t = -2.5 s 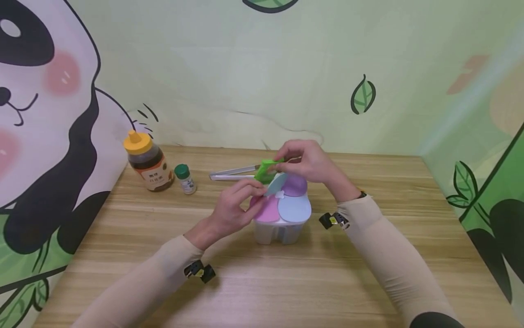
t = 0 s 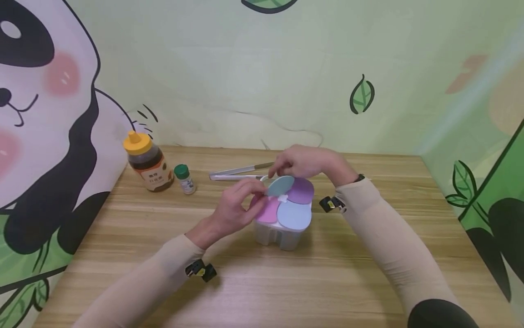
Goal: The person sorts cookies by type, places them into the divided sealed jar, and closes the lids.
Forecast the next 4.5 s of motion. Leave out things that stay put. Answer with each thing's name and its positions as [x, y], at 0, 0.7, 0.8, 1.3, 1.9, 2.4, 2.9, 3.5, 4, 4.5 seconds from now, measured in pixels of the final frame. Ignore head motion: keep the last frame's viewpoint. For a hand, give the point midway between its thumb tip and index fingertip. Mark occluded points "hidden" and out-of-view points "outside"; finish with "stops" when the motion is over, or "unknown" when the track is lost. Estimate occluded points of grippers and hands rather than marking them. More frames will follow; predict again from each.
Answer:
left hand: [264, 193] [265, 187] [264, 187] [262, 185] [259, 184] [259, 184] [260, 185] [258, 188] [261, 194] [263, 206]
right hand: [271, 174] [283, 165] [286, 166] [294, 167] [307, 173] [315, 175] [320, 178] [329, 177] [337, 177] [342, 183]

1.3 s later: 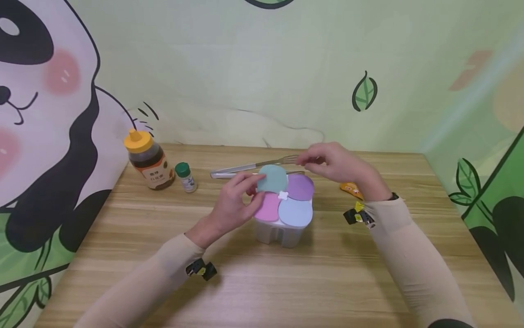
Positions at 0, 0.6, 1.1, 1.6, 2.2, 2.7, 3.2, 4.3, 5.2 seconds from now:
left hand: [262, 184] [260, 183] [260, 183] [260, 184] [259, 186] [262, 192] [264, 205] [262, 211] [267, 203]
right hand: [295, 166] [308, 171] [317, 173] [322, 176] [331, 176] [338, 176] [344, 182] [345, 188] [346, 189]

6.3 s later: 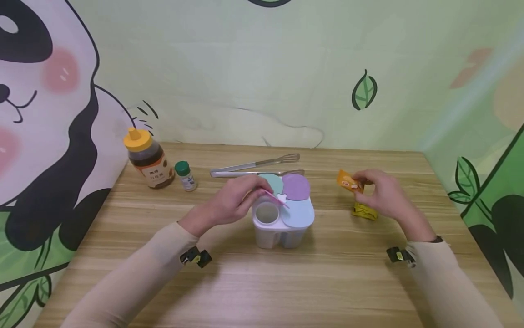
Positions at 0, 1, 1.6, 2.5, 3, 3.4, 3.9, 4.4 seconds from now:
orange cookie packet: [349, 182] [335, 191] [315, 206] [277, 213] [270, 211] [263, 209] stops
right hand: [344, 184] [333, 193] [318, 205] [283, 212] [275, 209] [270, 206] [271, 209] [264, 211]

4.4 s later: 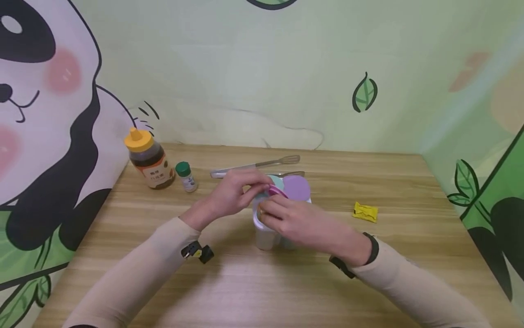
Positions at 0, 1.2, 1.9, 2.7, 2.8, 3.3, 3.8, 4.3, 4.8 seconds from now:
orange cookie packet: [260, 212] hidden [269, 220] hidden hidden hidden hidden hidden hidden
left hand: [267, 185] [268, 186] [265, 188] [255, 207] [255, 208] [255, 211] [258, 220] stops
right hand: [265, 212] [269, 221] [275, 223] [299, 203] [302, 201] [325, 195] [343, 194] [352, 199] [350, 203]

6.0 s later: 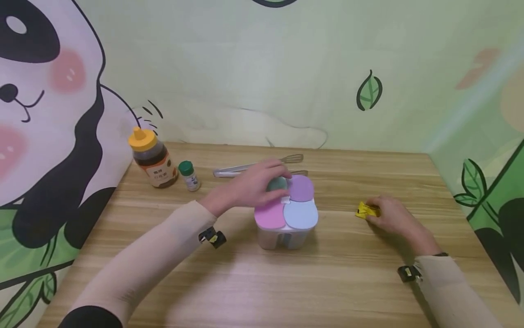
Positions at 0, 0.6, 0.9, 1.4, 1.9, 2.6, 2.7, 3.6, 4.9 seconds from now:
yellow cookie packet: [367, 211] [367, 211] [367, 211] [367, 211] [367, 211] [363, 206] [361, 205] [345, 190] [303, 184]
left hand: [285, 185] [296, 185] [298, 184] [300, 185] [283, 179] stops
right hand: [355, 207] [355, 207] [355, 207] [356, 207] [355, 208] [352, 203] [351, 202] [334, 187] [294, 182]

